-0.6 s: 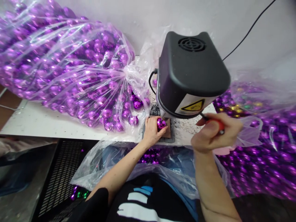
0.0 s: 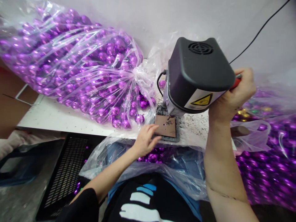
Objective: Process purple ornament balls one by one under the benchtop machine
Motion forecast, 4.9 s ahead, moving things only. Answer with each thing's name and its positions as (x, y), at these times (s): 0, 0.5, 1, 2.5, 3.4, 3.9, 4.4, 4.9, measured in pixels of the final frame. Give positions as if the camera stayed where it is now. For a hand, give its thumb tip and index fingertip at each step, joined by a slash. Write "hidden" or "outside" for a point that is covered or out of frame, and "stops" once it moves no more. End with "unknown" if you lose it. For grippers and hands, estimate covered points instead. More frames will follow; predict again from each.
red-handled machine lever: (236, 82) (234, 82) (235, 82) (238, 94) (215, 122) (207, 133) (237, 97) (235, 82)
purple ornament ball: (140, 119) (137, 119) (156, 124) (167, 123) (167, 124) (167, 124) (166, 123) hidden
left hand: (159, 137)/(159, 126) (139, 122)/(141, 116) (158, 124)/(158, 118) (169, 126)/(167, 118) (170, 126)/(167, 120) (169, 126)/(167, 119) (170, 126)/(167, 119) (159, 136)/(159, 126)
right hand: (230, 67)/(225, 82) (230, 68)/(223, 82) (231, 67)/(222, 80) (229, 83)/(224, 92) unknown

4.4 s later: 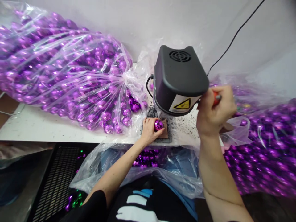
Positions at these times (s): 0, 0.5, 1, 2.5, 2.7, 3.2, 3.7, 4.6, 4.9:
red-handled machine lever: (216, 99) (213, 85) (213, 86) (213, 86) (214, 88) (199, 129) (195, 132) (215, 85) (215, 85)
purple ornament ball: (126, 121) (126, 121) (122, 123) (160, 125) (159, 124) (159, 124) (159, 124) (156, 143) hidden
left hand: (162, 128)/(159, 121) (152, 139)/(151, 129) (131, 125)/(129, 119) (162, 129)/(158, 121) (162, 129)/(158, 122) (161, 129)/(158, 120) (162, 129)/(158, 120) (158, 149)/(159, 136) (144, 134)/(146, 125)
right hand: (205, 92)/(202, 97) (204, 75)/(203, 85) (203, 75)/(203, 84) (206, 71)/(204, 84) (207, 75)/(203, 88) (188, 123)/(191, 122) (186, 127)/(187, 123) (205, 73)/(201, 84) (204, 73)/(202, 85)

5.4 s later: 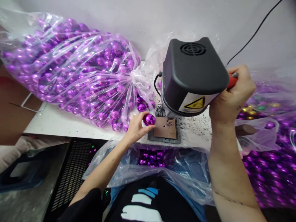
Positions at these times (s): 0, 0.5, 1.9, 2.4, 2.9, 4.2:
red-handled machine lever: (232, 81) (232, 80) (212, 132) (207, 134) hidden (233, 82)
purple ornament ball: (149, 120) (161, 122) (167, 124) (166, 124) (166, 124) hidden
purple ornament ball: (142, 107) (142, 107) (142, 107) (142, 107) (142, 107) (149, 119)
left hand: (154, 125)/(150, 114) (164, 125)/(161, 117) (169, 128)/(167, 120) (169, 128)/(167, 119) (170, 129)/(167, 119) (147, 118)/(150, 112)
right hand: (219, 68)/(219, 81) (225, 64)/(219, 81) (200, 124)/(202, 125) (198, 127)/(198, 126) unknown

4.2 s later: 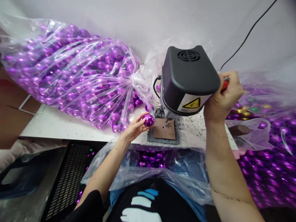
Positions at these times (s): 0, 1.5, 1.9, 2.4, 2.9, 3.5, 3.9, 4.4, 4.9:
red-handled machine lever: (224, 84) (211, 128) (209, 131) (205, 132) (222, 115) (227, 89) (226, 88) (224, 84) (225, 84)
purple ornament ball: (149, 120) (165, 126) (166, 126) (166, 126) (166, 126) hidden hidden hidden hidden
purple ornament ball: hidden hidden hidden hidden hidden hidden (146, 108) (150, 121) (160, 125)
left hand: (147, 119)/(149, 113) (169, 130)/(166, 121) (169, 130)/(166, 121) (169, 130)/(166, 120) (169, 130)/(166, 122) (149, 124)/(151, 119) (147, 113)/(148, 104) (152, 124)/(152, 115) (164, 128)/(161, 119)
right hand: (222, 69)/(212, 84) (202, 124)/(205, 119) (200, 126)/(200, 124) (198, 129)/(198, 124) (214, 110)/(208, 107) (226, 75)/(216, 88) (224, 72)/(214, 87) (224, 69)/(214, 85) (226, 70)/(211, 83)

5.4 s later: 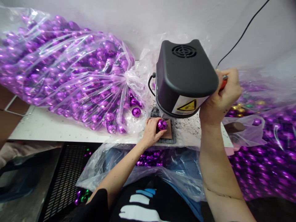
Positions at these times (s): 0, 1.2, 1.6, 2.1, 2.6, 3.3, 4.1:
red-handled machine lever: (223, 83) (199, 134) (189, 130) (223, 83) stops
purple ornament ball: (162, 125) (162, 125) (161, 125) (156, 131) hidden hidden hidden
purple ornament ball: (136, 112) (136, 112) (136, 112) (136, 112) (135, 112) (156, 124) (162, 125)
left hand: (166, 129)/(162, 120) (166, 129)/(161, 120) (166, 129)/(161, 120) (161, 138)/(157, 126) (140, 114)/(139, 112) (159, 126)/(156, 118) (166, 130)/(161, 120)
right hand: (225, 67)/(210, 83) (190, 130)/(189, 125) (185, 129)/(184, 126) (221, 70)/(208, 80) (218, 70)/(210, 83) (220, 70)/(209, 82) (217, 73)/(209, 83)

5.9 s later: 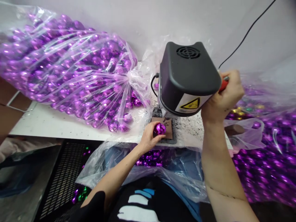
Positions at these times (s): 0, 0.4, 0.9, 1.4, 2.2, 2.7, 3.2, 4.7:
red-handled machine lever: (223, 84) (225, 84) (225, 84) (224, 83) (225, 84) (226, 83) (225, 83) (228, 92)
purple ornament ball: hidden hidden hidden (139, 118) (141, 118) (154, 128) (154, 124) (162, 125)
left hand: (165, 136)/(161, 124) (124, 131)/(117, 123) (122, 119)/(123, 118) (133, 122)/(134, 120) (139, 121)/(143, 111) (157, 134)/(155, 122) (157, 129)/(155, 120) (167, 128)/(163, 121)
right hand: (220, 68)/(214, 81) (216, 71)/(214, 84) (216, 71)/(215, 83) (216, 70)/(215, 83) (215, 71)/(214, 83) (224, 69)/(213, 82) (224, 70)/(212, 82) (222, 81)/(214, 90)

